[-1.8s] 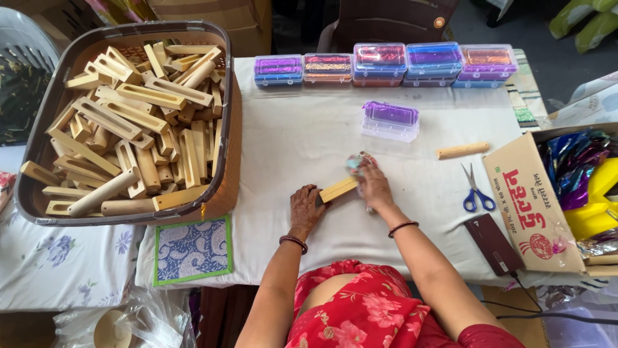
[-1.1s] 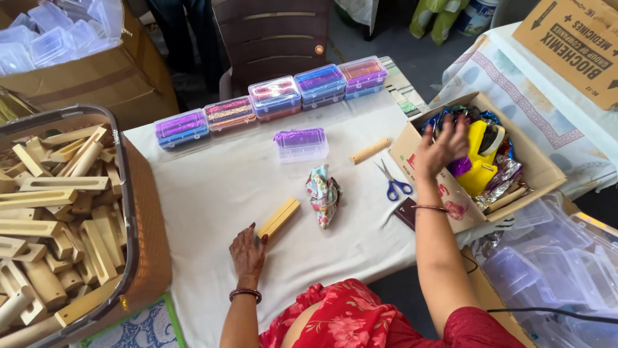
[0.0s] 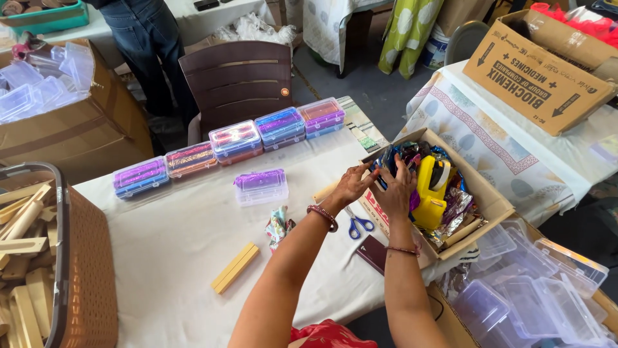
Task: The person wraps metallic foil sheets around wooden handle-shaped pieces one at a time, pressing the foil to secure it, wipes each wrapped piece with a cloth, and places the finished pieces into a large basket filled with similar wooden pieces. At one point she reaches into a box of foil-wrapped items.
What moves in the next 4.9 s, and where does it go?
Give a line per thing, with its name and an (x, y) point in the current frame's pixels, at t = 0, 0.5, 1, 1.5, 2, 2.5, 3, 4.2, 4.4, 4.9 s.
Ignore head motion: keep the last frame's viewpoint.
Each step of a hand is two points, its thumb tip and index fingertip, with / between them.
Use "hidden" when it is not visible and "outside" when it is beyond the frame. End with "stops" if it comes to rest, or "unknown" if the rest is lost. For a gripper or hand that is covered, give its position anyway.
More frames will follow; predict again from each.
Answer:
slotted wooden handle: (236, 268) (236, 268) (236, 268) (236, 268) (261, 233) (188, 276) (225, 270) (235, 275) (233, 275) hidden
blue metallic foil sheet: (386, 162) (385, 162) (326, 186) (208, 248) (186, 277) (234, 271) (219, 260) (218, 270) (214, 272) (217, 268)
left hand: (377, 172)/(369, 163) (371, 171)/(376, 165) (298, 176)/(290, 168) (185, 261)/(167, 250) (165, 271)/(170, 265) (225, 271)/(215, 254) (205, 278)/(198, 264) (218, 285)/(219, 278) (216, 292)/(212, 279) (217, 276)/(221, 270)
right hand: (368, 179)/(378, 167) (370, 175)/(384, 171) (390, 172)/(394, 172) (280, 222)/(277, 214) (266, 253)/(261, 233) (184, 302)/(181, 284) (230, 287)/(229, 269) (242, 277)/(240, 270) (241, 277)/(237, 268) (238, 263)/(238, 256)

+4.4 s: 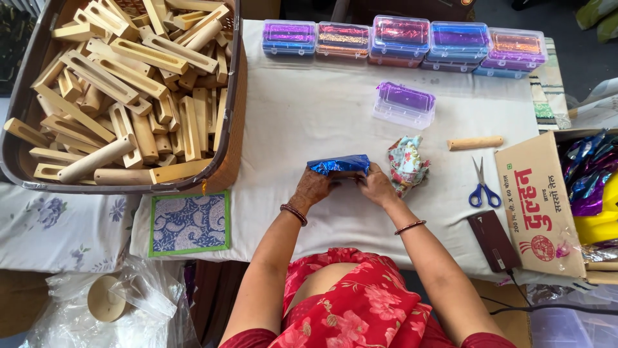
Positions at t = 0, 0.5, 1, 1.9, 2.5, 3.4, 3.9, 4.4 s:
left hand: (340, 183)/(340, 171) (332, 169)/(336, 166) (332, 169)/(329, 166) (316, 164)/(315, 162) (336, 187)/(333, 172) (334, 181)/(336, 167) stops
right hand: (356, 181)/(355, 171) (359, 168)/(360, 162) (352, 185)/(342, 175) (347, 179)/(338, 164) (351, 177)/(340, 166) (362, 181)/(363, 165) (376, 160)/(379, 162) (344, 186)/(344, 175)

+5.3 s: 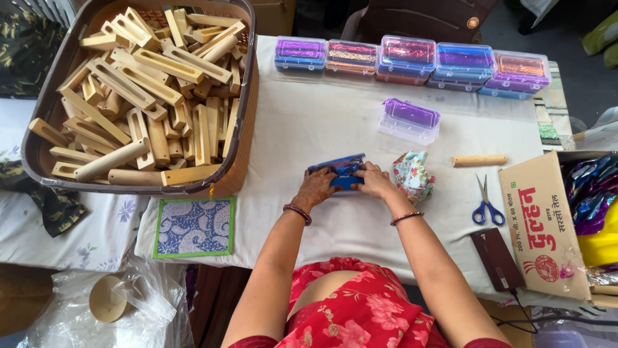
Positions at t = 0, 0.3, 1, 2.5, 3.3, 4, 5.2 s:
floral cloth: (412, 175) (412, 175) (412, 175) (412, 175) (412, 175) (451, 204) (472, 215)
blue metallic foil sheet: (343, 172) (343, 181) (343, 182) (346, 189) (342, 194) (348, 191) (342, 188)
left hand: (340, 188)/(335, 176) (338, 184)/(336, 181) (334, 186)/(333, 185) (332, 193)/(327, 187) (331, 204)/(331, 190) (332, 187)/(330, 185) (332, 185)/(332, 182)
right hand: (352, 189)/(353, 175) (354, 191)/(360, 175) (361, 176)/(364, 176) (358, 190)/(361, 188) (365, 198)/(357, 190) (399, 167)/(426, 156) (360, 194)/(354, 185)

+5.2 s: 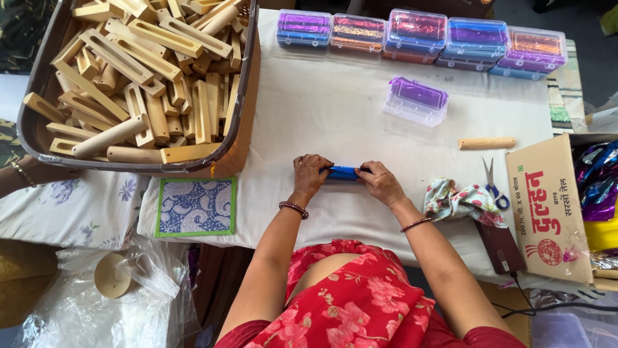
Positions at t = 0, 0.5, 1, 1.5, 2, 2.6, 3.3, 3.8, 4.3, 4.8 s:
blue metallic foil sheet: (342, 173) (342, 172) (342, 165) (388, 125) (386, 129) (394, 139) (388, 124) stops
clear plastic lidded box: (416, 102) (416, 102) (416, 102) (416, 102) (406, 113) (402, 127) stops
left hand: (332, 170)/(332, 166) (329, 171)/(328, 165) (331, 164)/(331, 163) (372, 139)/(370, 132) (378, 127)/(374, 128) (383, 111)/(378, 111) (377, 159)/(380, 145) (371, 155)/(379, 146) stops
right hand: (360, 179)/(355, 171) (357, 170)/(355, 165) (354, 174)/(349, 163) (391, 150)/(396, 134) (387, 154)/(387, 137) (394, 160)/(397, 143) (395, 142)/(392, 123) (397, 143)/(394, 126) (401, 135)/(394, 127) (404, 138)/(396, 127)

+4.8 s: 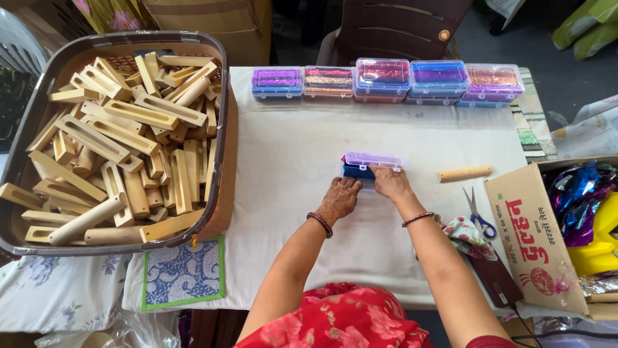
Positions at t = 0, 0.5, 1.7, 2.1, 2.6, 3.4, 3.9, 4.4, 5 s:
floral cloth: (467, 237) (467, 237) (467, 237) (467, 237) (467, 237) (467, 237) (467, 237) (434, 228) (370, 192)
blue metallic foil sheet: (360, 172) (359, 169) (412, 149) (404, 144) stops
clear plastic lidded box: (371, 170) (371, 169) (413, 147) (405, 142) stops
slotted wooden handle: (464, 173) (464, 173) (464, 173) (457, 168) (418, 186) (366, 204) (343, 218) stops
slotted wooden handle: hidden hidden hidden hidden hidden hidden (324, 168) (343, 200) (340, 208)
left hand: (354, 194)/(359, 187) (349, 197)/(359, 186) (335, 302)/(340, 281) outside outside (165, 166)/(163, 177) (299, 183)/(294, 180) (333, 224)/(334, 202) (332, 233)/(333, 215)
right hand: (380, 176)/(371, 166) (378, 170)/(370, 159) (408, 176)/(405, 162) (411, 177)/(424, 163) (381, 193)/(391, 189) (372, 216)/(376, 203) (364, 210)/(363, 204) (412, 223)/(409, 214) (357, 204)/(357, 188)

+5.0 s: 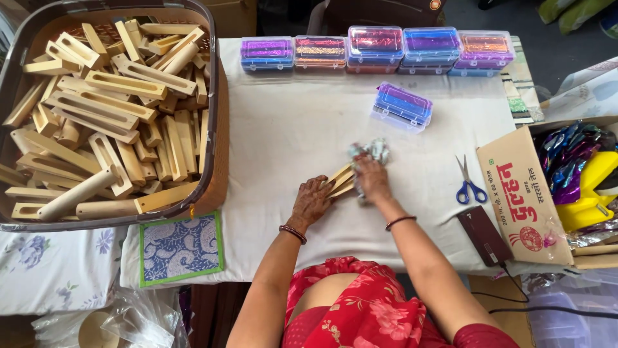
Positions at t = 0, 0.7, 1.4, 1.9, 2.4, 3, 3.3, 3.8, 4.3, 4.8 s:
floral cloth: (370, 159) (361, 149) (348, 152) (366, 154) (374, 148) (368, 151) (342, 160) (356, 156) (371, 150) (370, 153)
slotted wooden handle: (345, 188) (349, 179) (342, 185) (347, 185) (348, 183) (345, 183) (364, 175) (340, 187) stops
slotted wooden handle: (340, 177) (343, 169) (336, 176) (342, 173) (344, 172) (341, 172) (363, 164) (336, 177) stops
left hand: (332, 200)/(332, 184) (330, 194)/(330, 177) stops
right hand: (356, 174)/(356, 157) (357, 168)/(355, 148) (349, 167)/(343, 163) (366, 168)/(363, 154) (363, 167)/(367, 150) (353, 171)/(361, 151) (333, 197)/(332, 174) (354, 173)/(352, 158) (367, 171)/(363, 154) (360, 177)/(363, 156)

